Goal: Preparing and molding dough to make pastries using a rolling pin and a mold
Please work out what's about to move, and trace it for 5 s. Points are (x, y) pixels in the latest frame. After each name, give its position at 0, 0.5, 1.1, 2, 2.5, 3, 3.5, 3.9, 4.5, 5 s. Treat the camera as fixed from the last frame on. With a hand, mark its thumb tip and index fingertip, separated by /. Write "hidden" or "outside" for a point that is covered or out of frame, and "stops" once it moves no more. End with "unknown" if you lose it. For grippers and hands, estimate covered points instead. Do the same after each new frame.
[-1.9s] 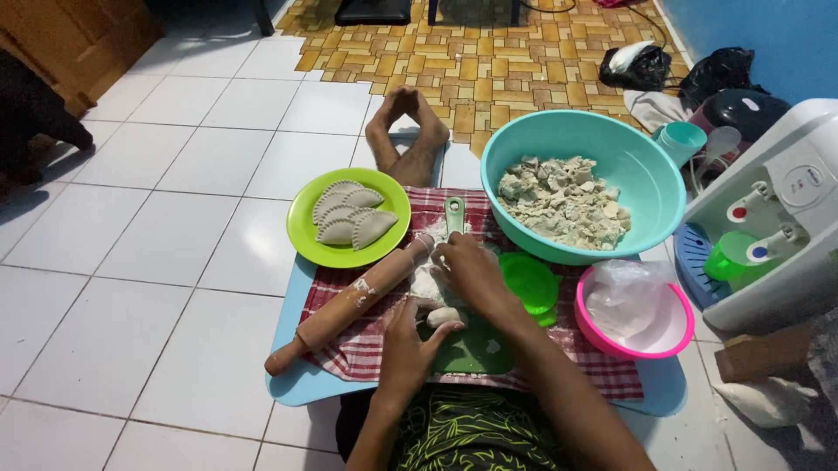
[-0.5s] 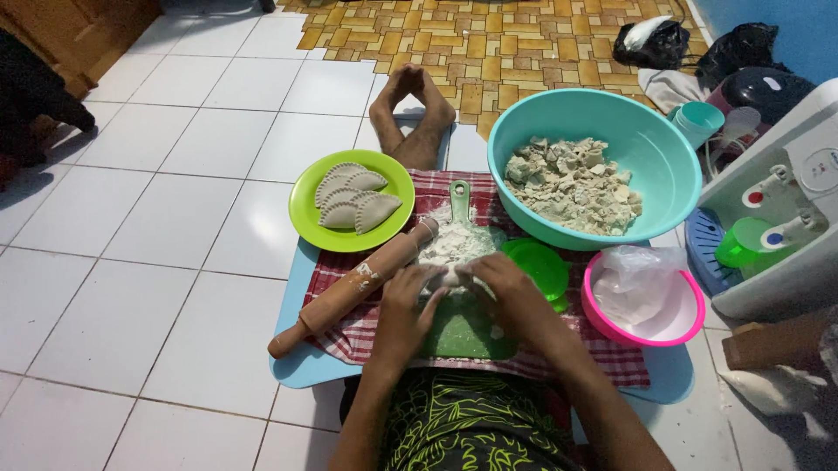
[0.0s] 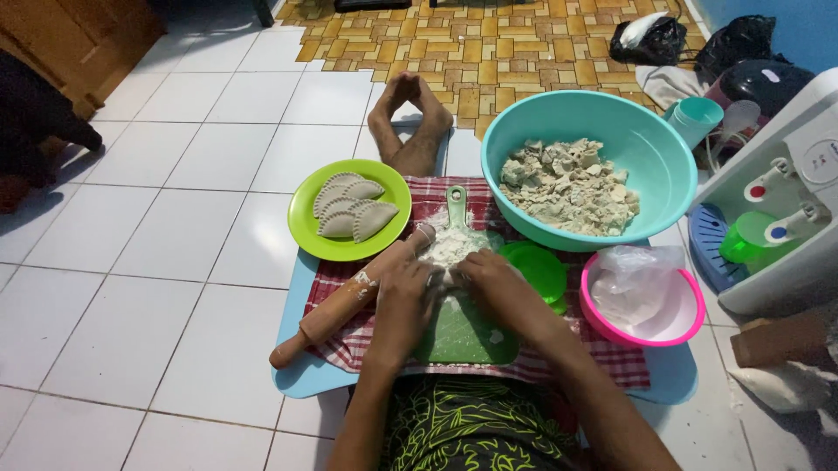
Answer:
small piece of dough: (445, 277) (447, 277) (460, 312) (452, 303) (453, 296) (454, 301) (454, 308) (456, 311) (462, 306) (462, 306)
green plastic pastry mold: (536, 275) (536, 275) (536, 275) (536, 275) (536, 275) (536, 275) (536, 275) (531, 271) (539, 270) (483, 238)
left hand: (444, 294)/(442, 273) (436, 304)/(437, 265) (449, 326)/(449, 308) (433, 313)/(438, 273) (444, 309)/(440, 263) (438, 315)/(430, 285) (450, 334)/(437, 294) (453, 339)/(442, 298) (365, 310)/(332, 280) (362, 311)/(334, 283)
right hand: (468, 283)/(462, 280) (468, 279)/(466, 276) (478, 320)/(473, 305) (467, 314)/(461, 281) (458, 322)/(459, 275) (469, 315)/(467, 294) (466, 321)/(470, 293) (515, 309)/(528, 295) (518, 301)/(535, 288) (480, 269)/(488, 258)

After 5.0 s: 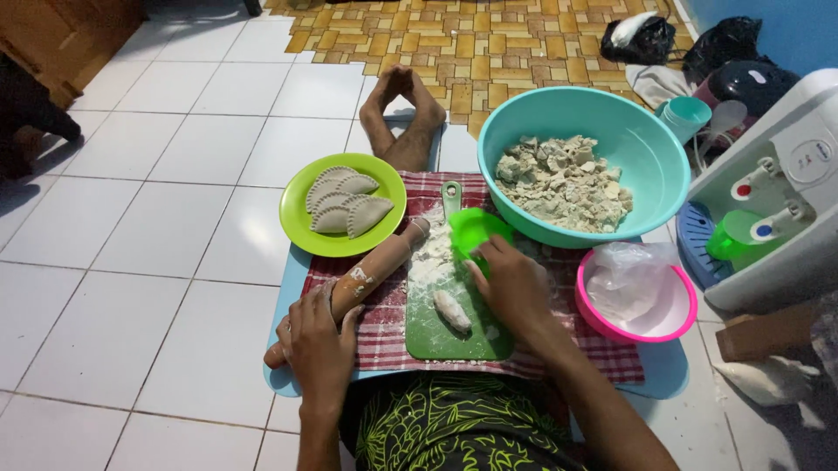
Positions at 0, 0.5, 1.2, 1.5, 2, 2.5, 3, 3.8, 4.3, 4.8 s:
wooden rolling pin: (348, 290) (347, 290) (454, 307) (450, 287) (445, 270) (462, 271) (452, 285) (452, 322) (450, 289) (445, 278)
green plastic pastry mold: (477, 235) (436, 187) (440, 197) stops
left hand: (357, 312)/(328, 285) (354, 316)/(323, 288) (442, 336)/(423, 294) (438, 309)/(413, 268) (439, 309)/(421, 289) (477, 335)/(442, 306) (410, 304)/(394, 275) (420, 348)/(394, 312) (404, 292)/(391, 263) (402, 279)/(395, 251)
right hand: (474, 266)/(482, 255) (447, 211)/(446, 201) (487, 320)/(503, 283) (483, 285)/(488, 252) (477, 295)/(482, 256) (499, 304)/(507, 261) (497, 302)/(501, 263) (492, 340)/(506, 314) (502, 286)/(499, 248) (495, 273)/(494, 245)

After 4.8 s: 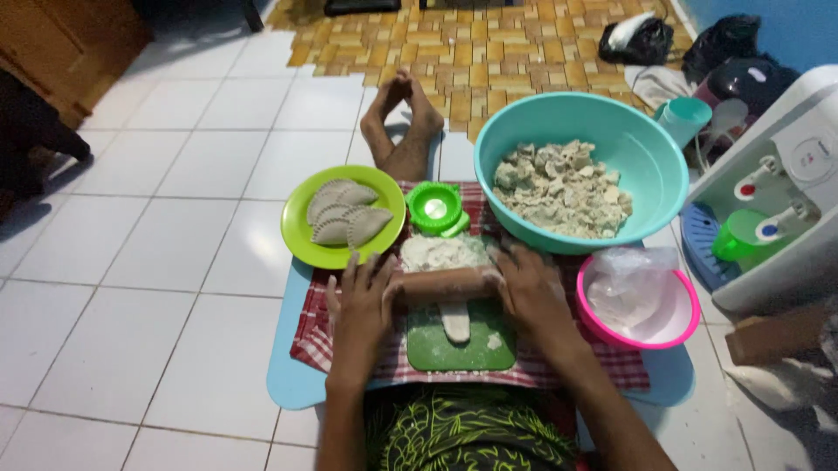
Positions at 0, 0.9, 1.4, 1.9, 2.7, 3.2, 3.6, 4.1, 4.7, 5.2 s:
wooden rolling pin: (444, 285) (447, 285) (440, 277) (444, 275) (452, 311) (443, 294) (440, 275) (444, 291) (447, 307) (452, 327)
left hand: (401, 285)/(394, 258) (401, 285)/(407, 260) (393, 260)/(394, 249) (415, 281)/(407, 261) (416, 332)/(396, 312) (401, 297)/(404, 281) (407, 284)/(394, 261) (420, 302)/(394, 284) (408, 318)/(399, 293) (411, 351)/(394, 312)
right hand: (494, 280)/(493, 252) (488, 266)/(489, 255) (476, 247)/(483, 240) (483, 278)/(479, 257) (504, 333)/(503, 296) (492, 295)/(482, 273) (482, 263)/(479, 246) (490, 300)/(489, 268) (497, 314)/(495, 279) (500, 344)/(505, 310)

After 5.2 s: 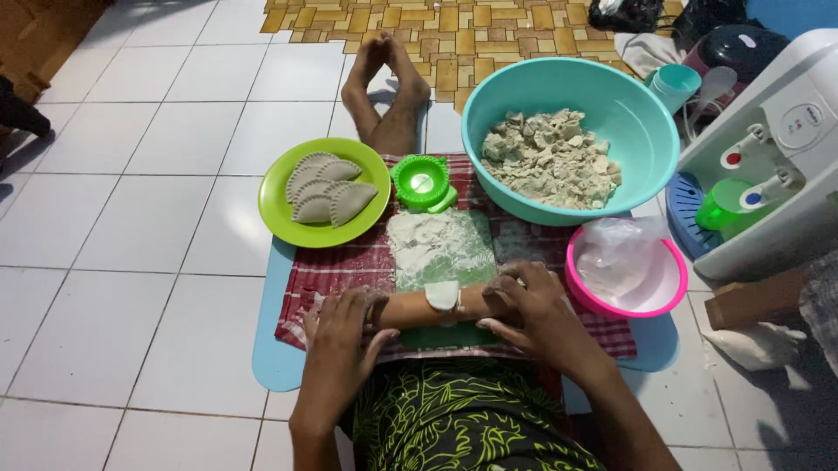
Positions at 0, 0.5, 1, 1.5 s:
wooden rolling pin: (437, 307) (433, 315) (444, 285) (443, 277)
left hand: (395, 333)/(378, 294) (409, 341)/(388, 300) (435, 277)/(431, 265) (434, 253)/(428, 253)
right hand: (486, 324)/(492, 290) (479, 333)/(478, 292) (463, 307)/(464, 263) (460, 303)/(454, 259)

